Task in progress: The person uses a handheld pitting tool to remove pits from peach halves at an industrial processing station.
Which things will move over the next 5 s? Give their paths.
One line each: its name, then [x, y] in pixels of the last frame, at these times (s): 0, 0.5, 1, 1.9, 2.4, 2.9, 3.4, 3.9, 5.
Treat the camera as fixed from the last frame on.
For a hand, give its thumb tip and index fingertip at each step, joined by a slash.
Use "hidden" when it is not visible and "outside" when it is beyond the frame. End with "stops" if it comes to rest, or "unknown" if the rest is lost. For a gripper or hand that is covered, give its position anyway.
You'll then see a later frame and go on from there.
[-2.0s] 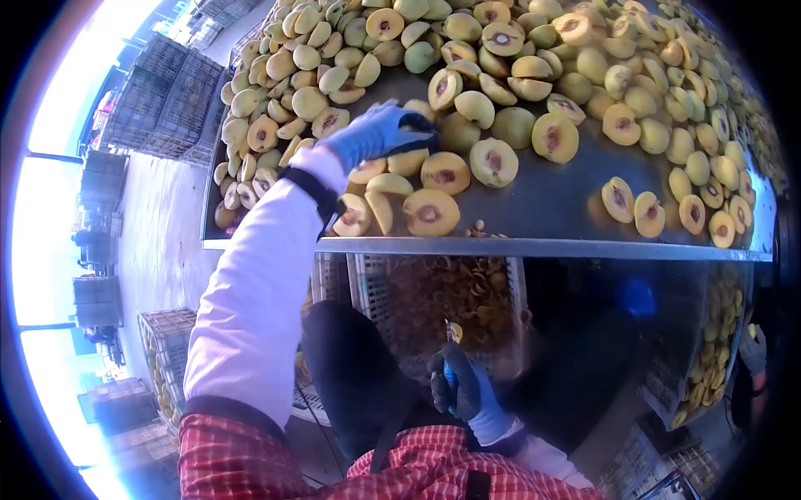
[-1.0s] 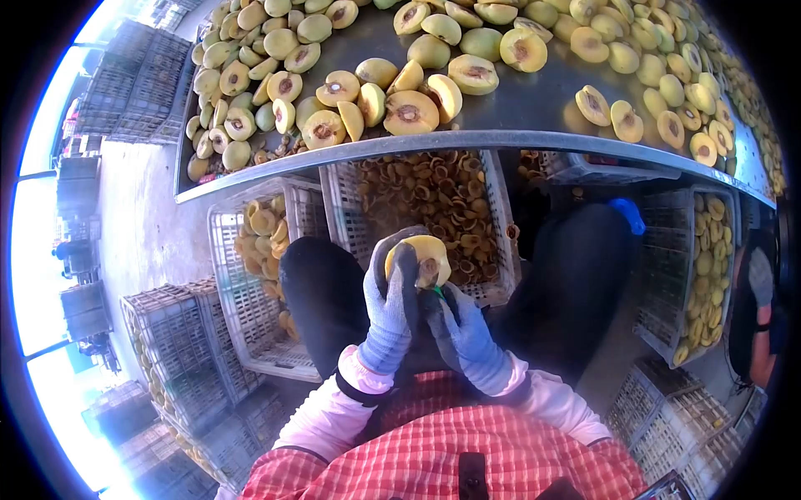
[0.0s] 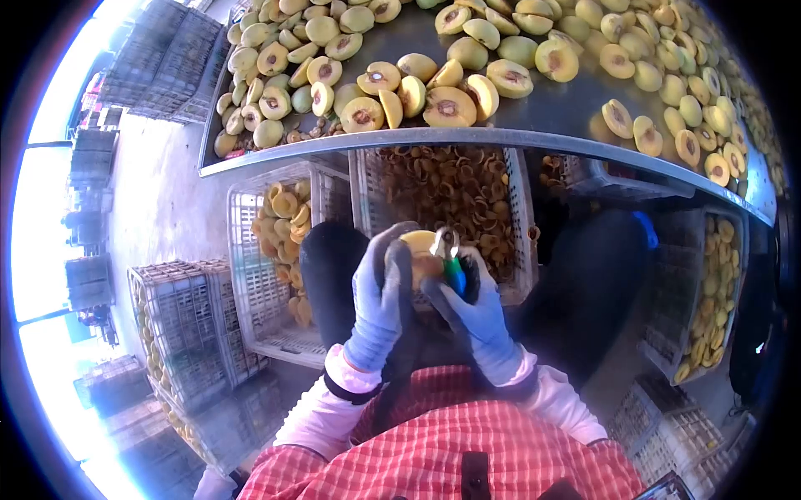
green-handled pitting tool: [451, 260] [464, 252] [474, 232] [505, 225] [482, 254] [491, 259] [496, 261] [488, 267] [487, 270]
yellow peach half: [422, 254] [278, 228] hidden hidden hidden hidden hidden hidden hidden
yellow peach half: [362, 116] [362, 116] [380, 113] [472, 222] [471, 234] [481, 236] [487, 236] [477, 244] [476, 247]
left hand: [395, 245]/[404, 229] [289, 221]/[271, 209] [379, 104]/[364, 85] [464, 198]/[467, 193] [454, 215]/[460, 201] [473, 220]/[472, 201] [480, 227]/[476, 204] [464, 216]/[478, 214] [468, 235]/[468, 217]
right hand: [434, 283]/[443, 258] [450, 276]/[458, 265] [470, 245]/[466, 246] [482, 243]/[498, 208] [480, 267]/[478, 265] [483, 280]/[482, 260] [489, 281]/[484, 266] [480, 282]/[480, 267] [479, 291]/[483, 268]

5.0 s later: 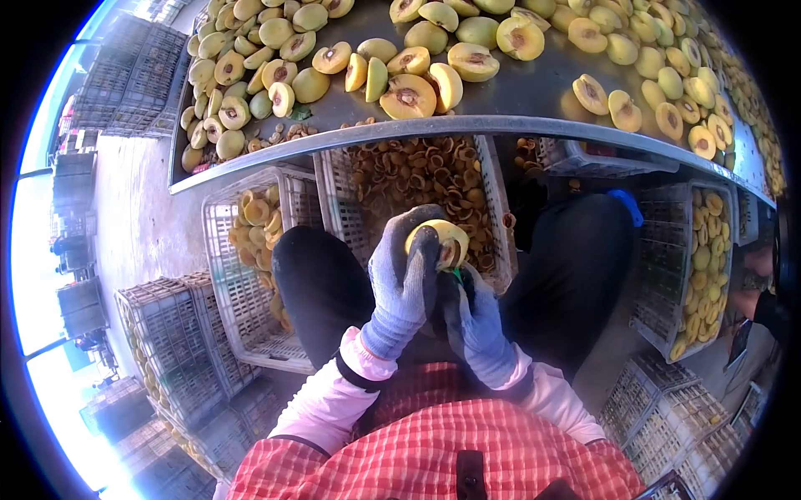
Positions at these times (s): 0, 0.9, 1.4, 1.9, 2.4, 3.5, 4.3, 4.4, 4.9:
green-handled pitting tool: [454, 269] [457, 295] [459, 283] [418, 265] [454, 219] [443, 305] [451, 303] [440, 293] [436, 270]
yellow peach half: [439, 245] [459, 260] [344, 244] hidden hidden hidden hidden hidden hidden
large yellow peach half: [408, 97] [408, 97] [408, 97] [415, 94] [409, 187] [429, 254] [392, 255] [315, 255] hidden
yellow peach half: [446, 86] [446, 86] [446, 86] [446, 86] [446, 86] [446, 86] [446, 86] [446, 86] [472, 72]
left hand: [427, 235]/[428, 214] [451, 235]/[468, 236] [315, 225]/[322, 217] [422, 99]/[388, 77] [420, 172]/[411, 151] [445, 250]/[442, 230] [358, 245]/[365, 231] [288, 239]/[297, 230] [473, 84]/[454, 50]
right hand: [447, 291]/[450, 267] [468, 277]/[454, 320] [472, 271]/[451, 304] [429, 276]/[401, 288] [459, 233]/[443, 239] [445, 278]/[441, 316] [458, 284]/[444, 333] [452, 278]/[438, 320] [445, 258]/[426, 289]

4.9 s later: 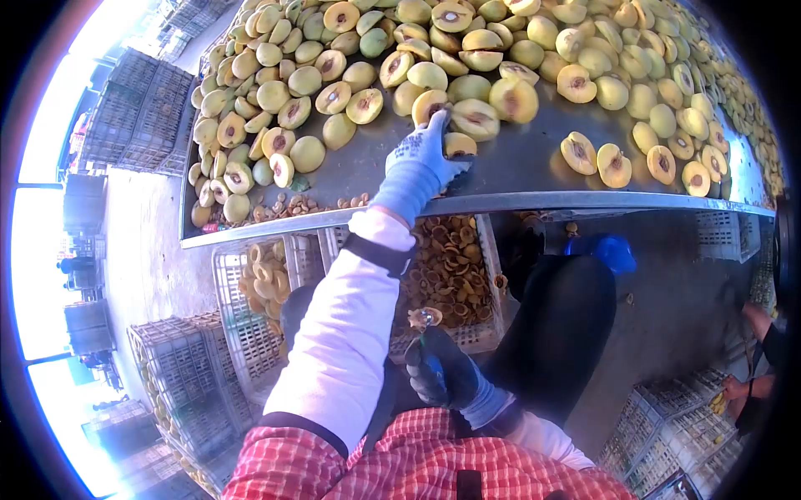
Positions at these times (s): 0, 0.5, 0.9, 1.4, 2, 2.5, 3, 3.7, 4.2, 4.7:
green-handled pitting tool: [425, 341] [431, 325] [419, 361] [419, 368] [420, 327] [418, 328] [433, 365] [417, 316] [436, 313] [431, 343]
yellow peach half: [458, 146] [417, 307] [418, 325] [394, 322] hidden hidden hidden hidden hidden hidden
small pale peach half: [282, 170] [282, 170] [282, 170] [282, 170] [284, 159] [409, 310] [429, 328] hidden hidden hidden
pale yellow peach half: [307, 154] [307, 154] [307, 154] [307, 154] [307, 154] [307, 154] [307, 154] [333, 146] [405, 294] [414, 322]
left hand: [459, 160]/[441, 124] [398, 287]/[405, 276] [408, 318]/[412, 295] [366, 310]/[385, 309] [288, 163]/[276, 156] [388, 294]/[407, 280] [408, 319]/[421, 317] [346, 151]/[321, 135] [405, 289]/[413, 272] [415, 313]/[419, 306]
right hand: [434, 329]/[415, 360] [426, 337]/[427, 330] [421, 360]/[409, 377] [432, 349]/[413, 384] [426, 325]/[409, 352] [405, 345]/[410, 327] [441, 341]/[433, 385] [422, 315]/[406, 346] [420, 328]/[434, 309] [421, 355]/[424, 337]

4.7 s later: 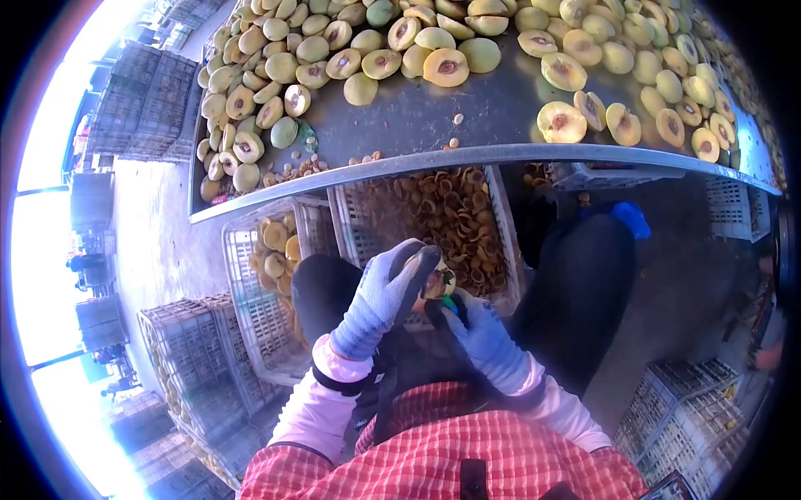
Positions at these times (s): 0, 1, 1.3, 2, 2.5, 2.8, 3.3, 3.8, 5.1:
green-handled pitting tool: [447, 297] [459, 274] [420, 287] [588, 34] [477, 6] [452, 38] [472, 253] [440, 301] [452, 326]
pale yellow peach half: [429, 275] [333, 279] [386, 290] hidden hidden hidden hidden hidden hidden
heap of peach halves: hidden hidden [379, 39] [379, 39] [384, 67] [370, 84] [382, 88] stops
yellow peach half: hidden hidden hidden hidden hidden hidden [422, 259] [416, 289] [412, 297]
left hand: [430, 262]/[434, 257] [325, 272]/[343, 257] [382, 289]/[377, 264] [254, 57]/[227, 55] [294, 50]/[298, 52] [314, 78]/[304, 69] [389, 297]/[374, 223] [382, 277]/[409, 250] [382, 281]/[404, 276]
right hand: [437, 310]/[440, 293] [448, 283]/[441, 297] [408, 296]/[421, 281] [592, 46]/[591, 19] [472, 25]/[474, 13] [451, 47]/[447, 23] [441, 267]/[433, 250] [433, 315]/[448, 299] [460, 312]/[445, 351]

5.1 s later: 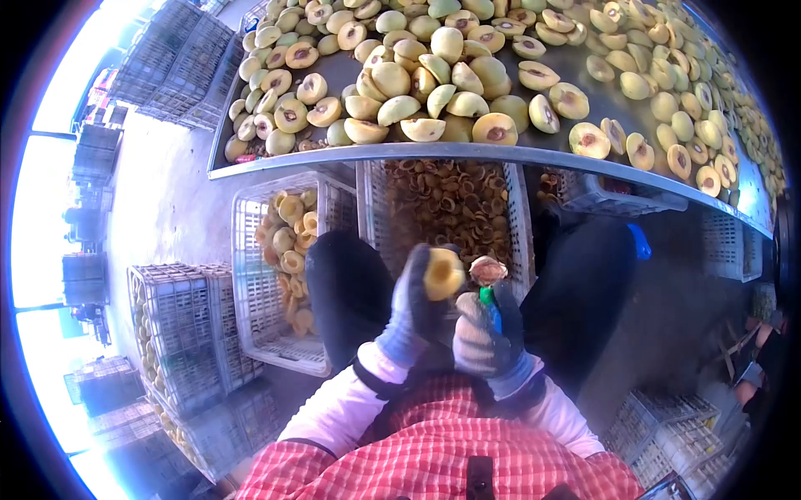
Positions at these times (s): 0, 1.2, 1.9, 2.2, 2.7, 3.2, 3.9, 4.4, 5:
green-handled pitting tool: [488, 297] [486, 253] [485, 306] [479, 299] [461, 287] [456, 264] [473, 245] [469, 258] [473, 275]
yellow peach half: [423, 129] [448, 244] [478, 263] [476, 267] [387, 283] hidden hidden hidden hidden
yellow peach half: [365, 131] [365, 131] [365, 131] [365, 131] [365, 131] [364, 131] [381, 112] [449, 235] [465, 250]
left hand: [416, 255]/[436, 254] [448, 230]/[460, 226] [487, 253]/[496, 238] [463, 247]/[484, 250] [369, 275]/[369, 252] [378, 139]/[343, 133] [388, 111]/[379, 107] [446, 222]/[448, 214] [477, 240]/[475, 229]
right hand: [495, 286]/[480, 321] [469, 268]/[477, 255] [491, 288]/[476, 324] [488, 284]/[480, 319] [466, 290]/[449, 312] [459, 271]/[446, 289] [469, 254]/[457, 264] [461, 271]/[466, 264] [480, 282]/[459, 294]

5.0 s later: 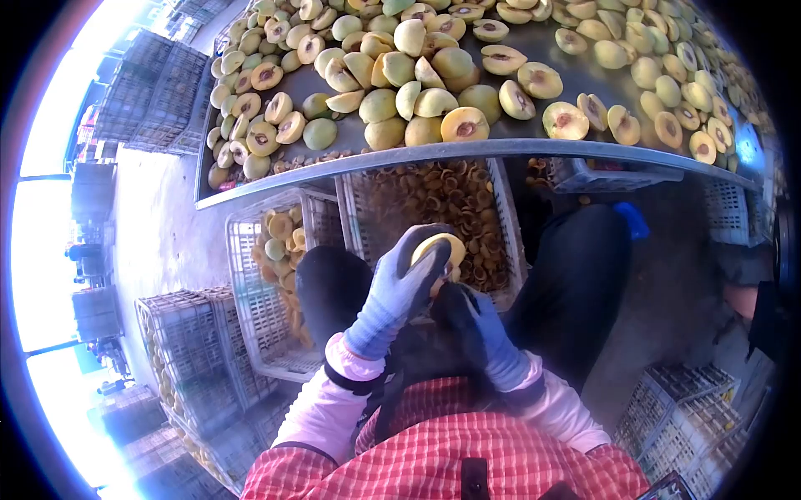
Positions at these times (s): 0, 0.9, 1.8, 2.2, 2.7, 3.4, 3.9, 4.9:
green-handled pitting tool: [447, 282] [441, 274] [434, 241] [429, 261] [493, 255] [447, 301] [443, 284] [468, 235]
yellow peach half: [439, 256] [398, 289] hidden hidden hidden hidden hidden hidden
greenish peach half: [320, 134] [320, 134] [395, 195] [410, 241] [404, 264] [434, 272] hidden hidden
green leaf: hidden hidden [408, 145] [448, 213] [457, 261] hidden hidden hidden
left hand: [442, 248]/[445, 234] [387, 288]/[381, 267] [380, 177]/[394, 157] [393, 231]/[407, 205] [399, 251]/[400, 232] [433, 260]/[443, 244] [278, 232]/[253, 226] [372, 120]/[351, 111]
right hand: [453, 290]/[435, 303] [427, 284]/[437, 274] [435, 253]/[419, 255] [425, 269]/[431, 257] [456, 267]/[462, 260] [448, 300]/[434, 330] [451, 275]/[427, 303] [472, 238]/[447, 246]

